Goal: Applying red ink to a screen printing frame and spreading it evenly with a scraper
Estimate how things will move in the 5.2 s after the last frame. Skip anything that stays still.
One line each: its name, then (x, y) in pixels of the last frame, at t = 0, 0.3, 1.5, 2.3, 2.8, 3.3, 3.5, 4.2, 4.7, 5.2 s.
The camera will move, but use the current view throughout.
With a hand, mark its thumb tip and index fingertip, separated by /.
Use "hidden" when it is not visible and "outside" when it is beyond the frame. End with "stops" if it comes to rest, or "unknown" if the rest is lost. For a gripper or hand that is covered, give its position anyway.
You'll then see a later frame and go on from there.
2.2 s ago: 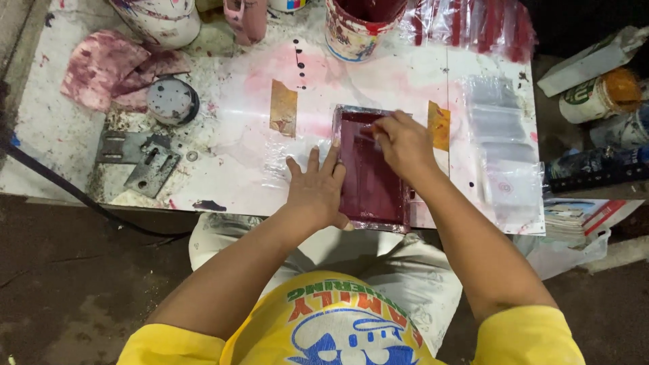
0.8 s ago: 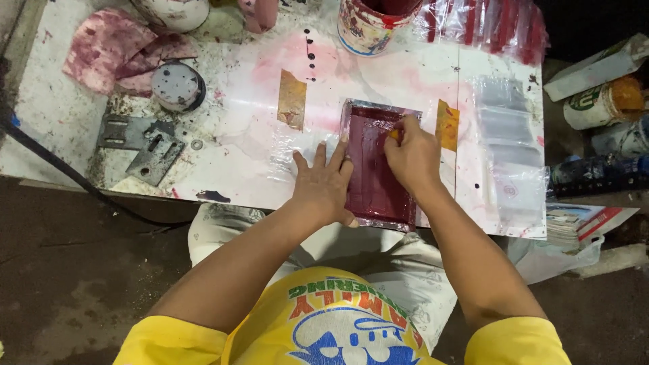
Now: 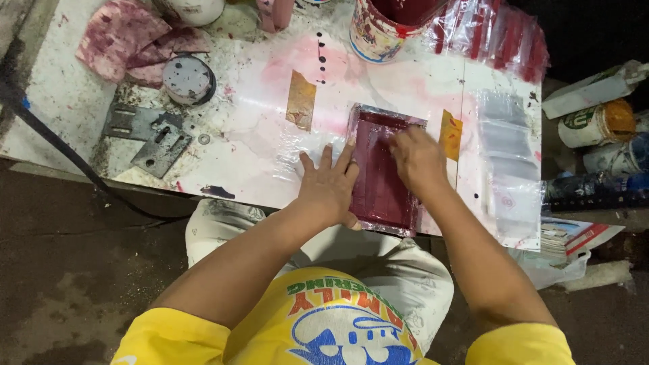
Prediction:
small orange ink scraper: (389, 140) (389, 217) (389, 126) (407, 163) (400, 139) (398, 135) (382, 120) (376, 180) (403, 159) (399, 138)
right hand: (394, 144)/(395, 144) (388, 218)/(386, 217) (393, 130)/(391, 126) (412, 166)/(415, 151) (396, 143)/(403, 136) (398, 138)/(400, 127) (388, 124)/(388, 118) (375, 181)/(379, 183) (403, 164)/(404, 156) (394, 144)/(403, 134)

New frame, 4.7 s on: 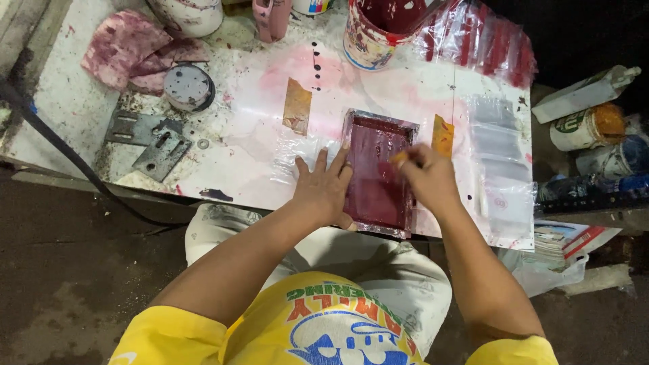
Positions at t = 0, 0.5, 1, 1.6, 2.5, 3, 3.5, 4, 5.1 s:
small orange ink scraper: (396, 160) (392, 141) (390, 130) (386, 206) (393, 142) (391, 133) (380, 168) (378, 206) (384, 134)
right hand: (396, 165)/(397, 158) (388, 146)/(396, 137) (394, 133)/(397, 125) (383, 204)/(386, 207) (389, 145)/(396, 138) (396, 137)/(398, 126) (382, 168)/(388, 173) (381, 206)/(382, 207) (388, 137)/(390, 132)

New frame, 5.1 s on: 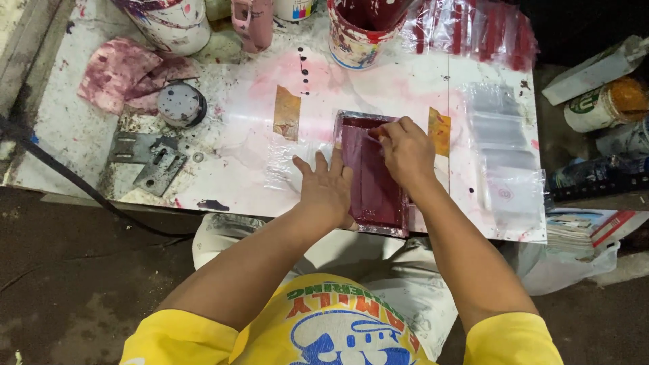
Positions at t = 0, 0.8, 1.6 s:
small orange ink scraper: (376, 133) (389, 174) (381, 130)
right hand: (381, 136)/(382, 131) (392, 173)/(393, 162) (387, 134)/(385, 122)

